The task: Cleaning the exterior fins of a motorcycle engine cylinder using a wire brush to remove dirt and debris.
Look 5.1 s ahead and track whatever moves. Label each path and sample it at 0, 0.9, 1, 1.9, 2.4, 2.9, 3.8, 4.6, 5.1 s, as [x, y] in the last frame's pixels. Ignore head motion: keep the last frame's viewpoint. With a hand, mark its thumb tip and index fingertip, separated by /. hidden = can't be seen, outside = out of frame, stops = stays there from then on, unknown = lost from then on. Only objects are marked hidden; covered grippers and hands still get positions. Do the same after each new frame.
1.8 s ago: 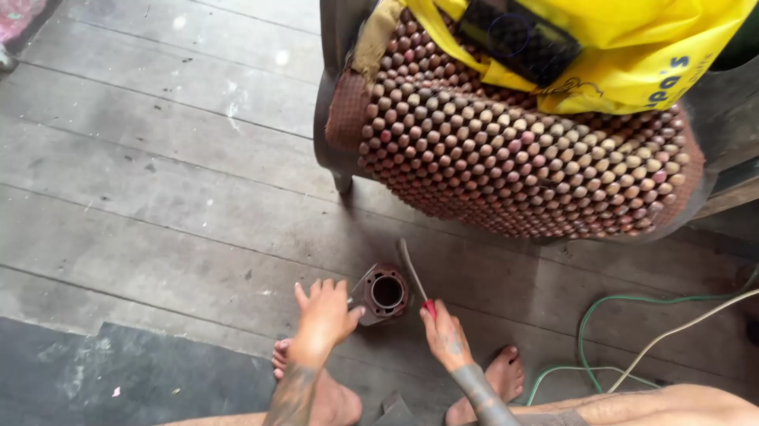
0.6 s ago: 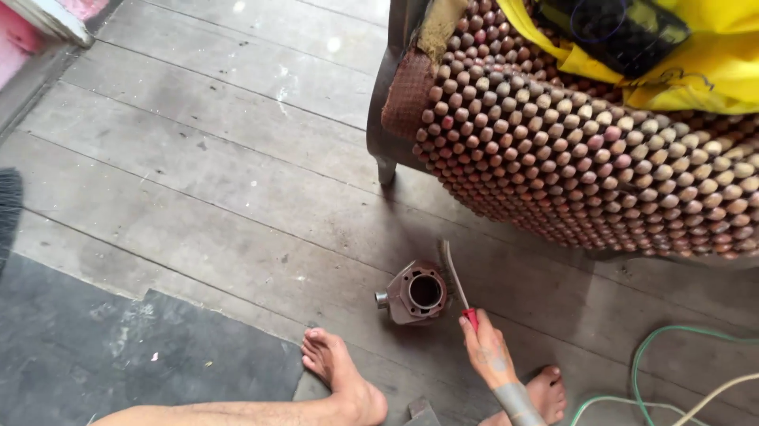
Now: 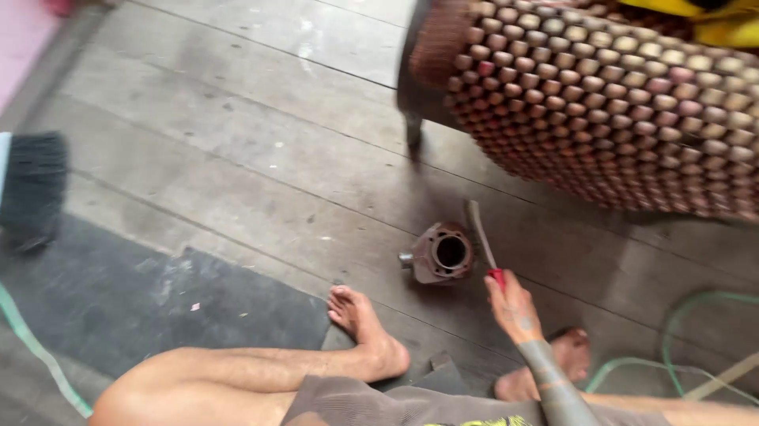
wire brush with red handle: [485, 246] [499, 258] [499, 258] [507, 241] [532, 256] [513, 238] [464, 220] [473, 224] [463, 235]
finned motorcycle engine cylinder: [442, 254] [442, 254] [442, 254] [442, 254] [442, 254] [464, 255] [467, 250] [474, 255] [468, 256]
left hand: [346, 299]/[332, 298] [374, 280]/[360, 266] [375, 283]/[359, 266] [360, 335]/[338, 323] [461, 285]/[465, 275] [457, 280]/[425, 247] [459, 271]/[419, 252] [458, 268]/[432, 245] [452, 268]/[424, 254]
right hand: [491, 283]/[496, 282] [521, 291]/[525, 297] [518, 291]/[522, 298] [521, 277]/[522, 285] [549, 294]/[541, 289] [538, 272]/[533, 255] [480, 213]/[488, 214] [497, 222]/[505, 223] [483, 230]/[489, 229]

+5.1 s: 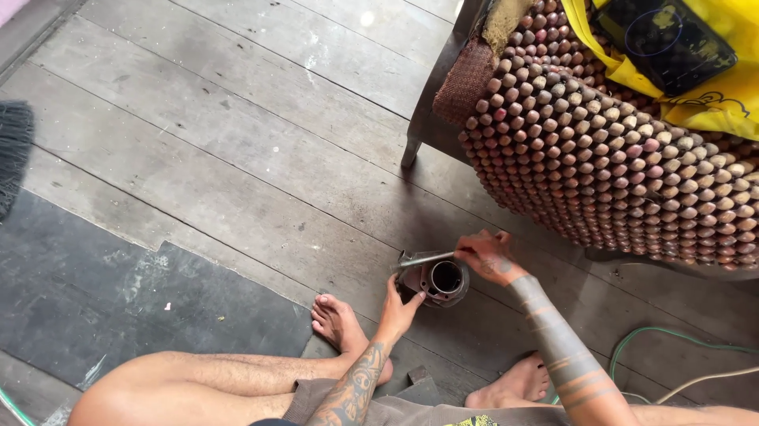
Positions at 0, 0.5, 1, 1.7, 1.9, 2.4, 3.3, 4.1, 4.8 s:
wire brush with red handle: [435, 258] [421, 266] [411, 270] [413, 252] [417, 249] [409, 267] [414, 259] stops
left hand: [425, 291]/[395, 274] [448, 306]/[423, 305] [440, 305]/[418, 303] stops
right hand: [455, 256]/[459, 255] [438, 256]/[445, 259] [427, 262]/[435, 260] [429, 253]/[435, 252] [433, 243]/[441, 243] [424, 260]/[432, 258] [430, 255]/[440, 255] stops

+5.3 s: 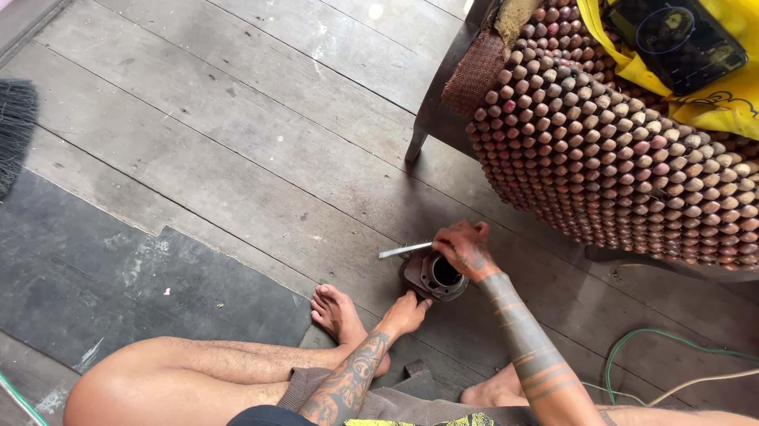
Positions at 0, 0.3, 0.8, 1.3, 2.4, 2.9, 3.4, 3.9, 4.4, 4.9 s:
wire brush with red handle: [415, 247] [416, 246] [410, 254] [408, 262] [416, 246] [423, 244] [428, 239] [426, 245] [458, 251] [451, 246]
right hand: [431, 245]/[439, 248] [434, 241]/[440, 243] [429, 251]/[436, 252] [424, 257]/[432, 256] [435, 242]/[441, 246] [440, 239]/[447, 243] [445, 236]/[449, 237] [444, 243]/[448, 242] [478, 256]/[483, 257] [472, 252]/[477, 253]

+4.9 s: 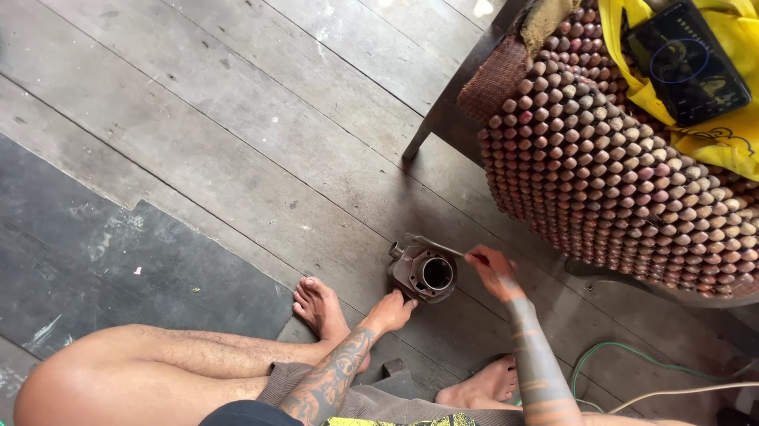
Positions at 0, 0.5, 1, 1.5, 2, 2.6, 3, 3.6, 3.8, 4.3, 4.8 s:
wire brush with red handle: [445, 248] [427, 246] [453, 253] [459, 258] [463, 280] [464, 273] [456, 284] [463, 273] [458, 298] stops
left hand: [416, 302]/[395, 297] [414, 302]/[394, 298] [415, 304]/[394, 298] [413, 304]/[391, 298] [413, 307]/[390, 300] [418, 315]/[396, 258] [409, 312]/[404, 253] [412, 307]/[394, 268] [405, 299]/[388, 266] [409, 306]/[385, 279] [410, 308]/[388, 278]
right hand: [465, 256]/[470, 258] [448, 250]/[453, 251] [468, 271]/[470, 276] [467, 281]/[470, 282] [464, 306]/[469, 305] [462, 298]/[467, 297] [454, 311]/[457, 310] [461, 296]/[465, 296] [456, 320]/[458, 322] [458, 320]/[456, 324] [464, 322]/[464, 323]

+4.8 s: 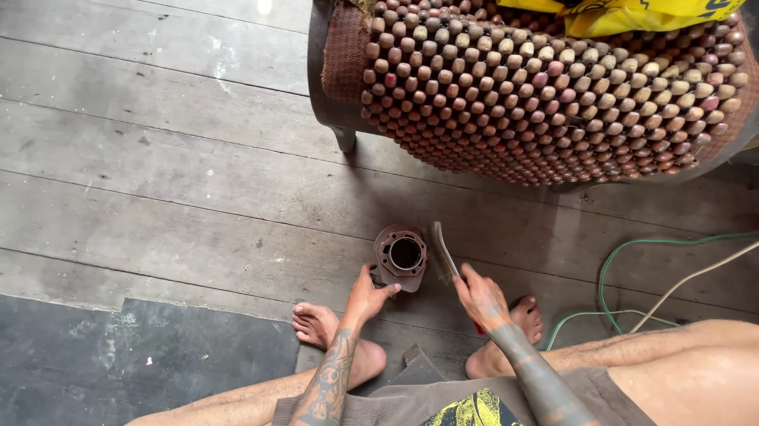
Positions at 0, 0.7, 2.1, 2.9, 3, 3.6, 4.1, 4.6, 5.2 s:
wire brush with red handle: [448, 259] [432, 226] [430, 228] [428, 228] [423, 222] [434, 248] [431, 246] [431, 246] [429, 231]
finned motorcycle engine cylinder: [401, 258] [400, 255] [392, 249] [393, 251] [392, 251] [391, 250] [387, 246] [387, 247] [394, 250]
left hand: [402, 288]/[375, 267] [401, 285]/[374, 267] [405, 275]/[372, 268] [408, 278]/[377, 274] [408, 278]/[376, 274] [408, 277]/[371, 273] [401, 273]/[374, 276] [400, 275]/[373, 278] [410, 275]/[364, 271]
right hand: [456, 281]/[460, 281] [439, 248]/[444, 243] [431, 246]/[440, 243] [431, 249]/[440, 244] [426, 242]/[435, 235] [438, 273]/[443, 270] [439, 269]/[444, 269] [438, 274]/[445, 273] [435, 254]/[441, 249]

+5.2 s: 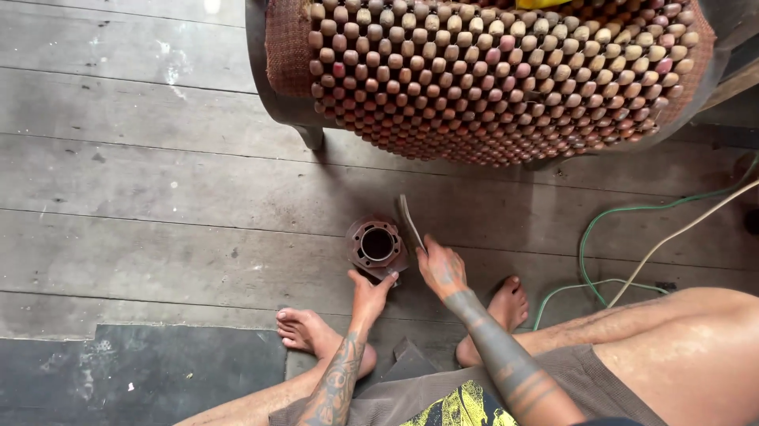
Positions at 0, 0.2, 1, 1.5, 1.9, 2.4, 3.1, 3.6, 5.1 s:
wire brush with red handle: [412, 226] [410, 228] [400, 221] [395, 214] [411, 239] [407, 229] [395, 227] [397, 220] [414, 247]
left hand: [397, 273]/[351, 273] [393, 272]/[349, 274] [394, 274]/[349, 274] [394, 274]/[349, 275] [395, 276]/[351, 276] [395, 276]/[350, 275] [392, 276]/[347, 276] [391, 274]/[346, 273] [384, 263]/[357, 228]
right hand: [419, 249]/[425, 243] [418, 251]/[425, 243] [409, 244]/[415, 237] [402, 235]/[408, 226] [418, 264]/[423, 255] [414, 253]/[420, 244] [404, 250]/[409, 241] [404, 243]/[409, 239] [419, 273]/[418, 251]

